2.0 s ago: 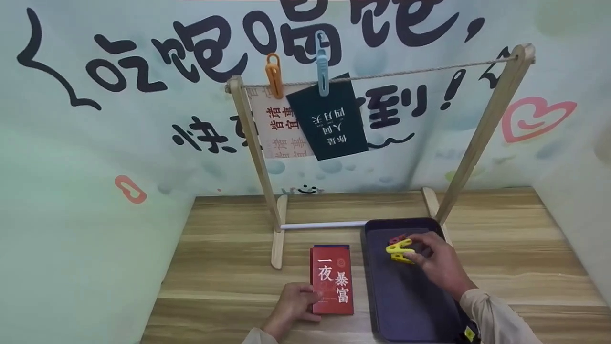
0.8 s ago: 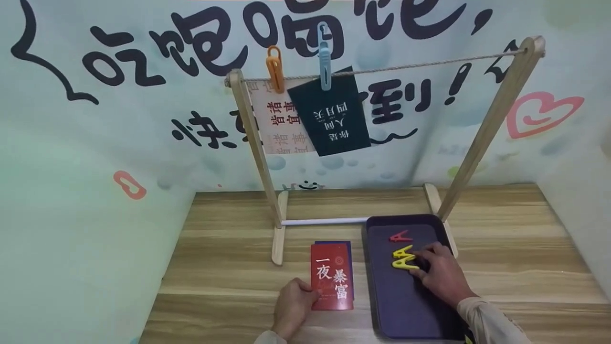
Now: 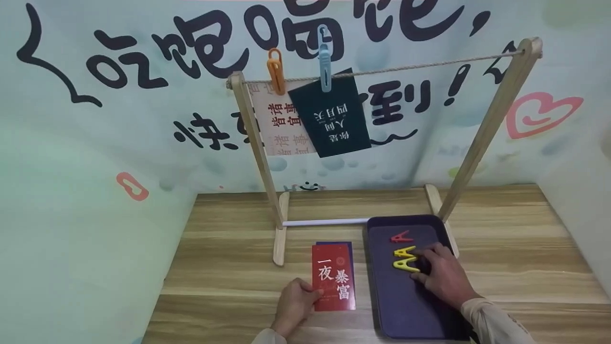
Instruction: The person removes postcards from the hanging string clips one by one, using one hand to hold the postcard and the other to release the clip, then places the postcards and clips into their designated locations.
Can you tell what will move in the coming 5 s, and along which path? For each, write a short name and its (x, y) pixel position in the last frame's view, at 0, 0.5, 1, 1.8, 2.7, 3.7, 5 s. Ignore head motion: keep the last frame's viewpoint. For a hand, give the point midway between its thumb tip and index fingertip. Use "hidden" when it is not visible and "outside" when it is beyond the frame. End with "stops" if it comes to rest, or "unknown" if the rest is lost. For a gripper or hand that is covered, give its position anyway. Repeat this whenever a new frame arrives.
light blue clip: (325, 60) (325, 60) (325, 60) (325, 60) (325, 60) (324, 63) (328, 78)
left hand: (315, 284) (313, 255) (318, 218) (311, 152) (311, 126) (324, 140) (318, 144)
right hand: (411, 257) (411, 236) (405, 201) (380, 140) (335, 48) (309, 46) (319, 71)

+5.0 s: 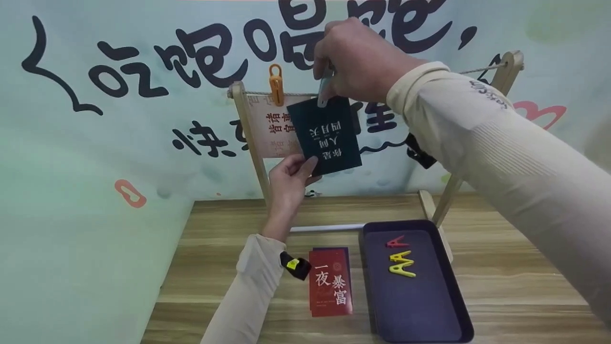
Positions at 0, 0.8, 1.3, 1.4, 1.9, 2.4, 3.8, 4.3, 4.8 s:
dark green postcard: (325, 134) (324, 137) (323, 151) (324, 155) (324, 183) (321, 214) (327, 284) stops
light blue clip: (325, 88) (325, 83) (345, 93) (350, 100) (389, 138) (401, 177) (400, 279) (403, 287) (403, 290)
left hand: (314, 152) (313, 157) (312, 168) (311, 172) (308, 195) (306, 222) (314, 288) (310, 290) (307, 288)
right hand: (315, 82) (325, 72) (348, 84) (356, 90) (390, 128) (401, 166) (400, 268) (403, 275) (406, 283)

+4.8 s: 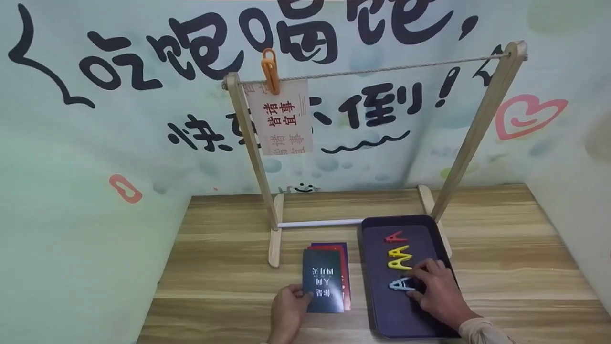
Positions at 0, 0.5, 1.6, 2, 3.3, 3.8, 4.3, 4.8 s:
left hand: (305, 284) (305, 282) (292, 250) (284, 222) (275, 153) (275, 148) (278, 145) (283, 152)
right hand: (405, 278) (406, 276) (402, 251) (392, 227) (316, 106) (279, 60) (260, 55) (259, 63)

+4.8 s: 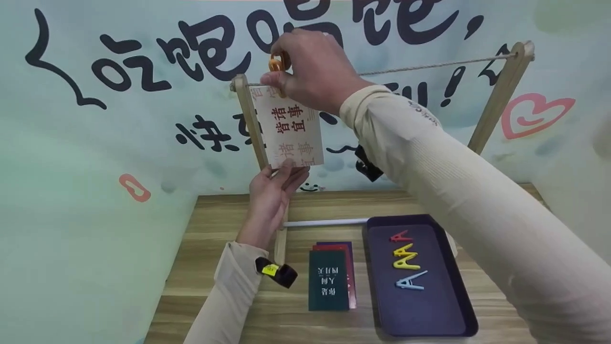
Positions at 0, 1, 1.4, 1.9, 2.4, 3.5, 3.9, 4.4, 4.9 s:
pale pink postcard: (288, 126) (296, 128) (294, 130) (292, 139) (299, 178) (314, 243) (313, 265) (314, 278) (320, 283)
orange clip: (277, 65) (286, 77) (283, 82) (283, 100) (332, 128) (389, 230) (398, 262) (412, 290) (415, 298)
left hand: (290, 151) (289, 155) (287, 158) (284, 167) (286, 200) (305, 258) (305, 277) (305, 288) (306, 293)
right hand: (267, 64) (282, 70) (281, 80) (285, 97) (334, 122) (391, 225) (399, 255) (416, 282) (419, 292)

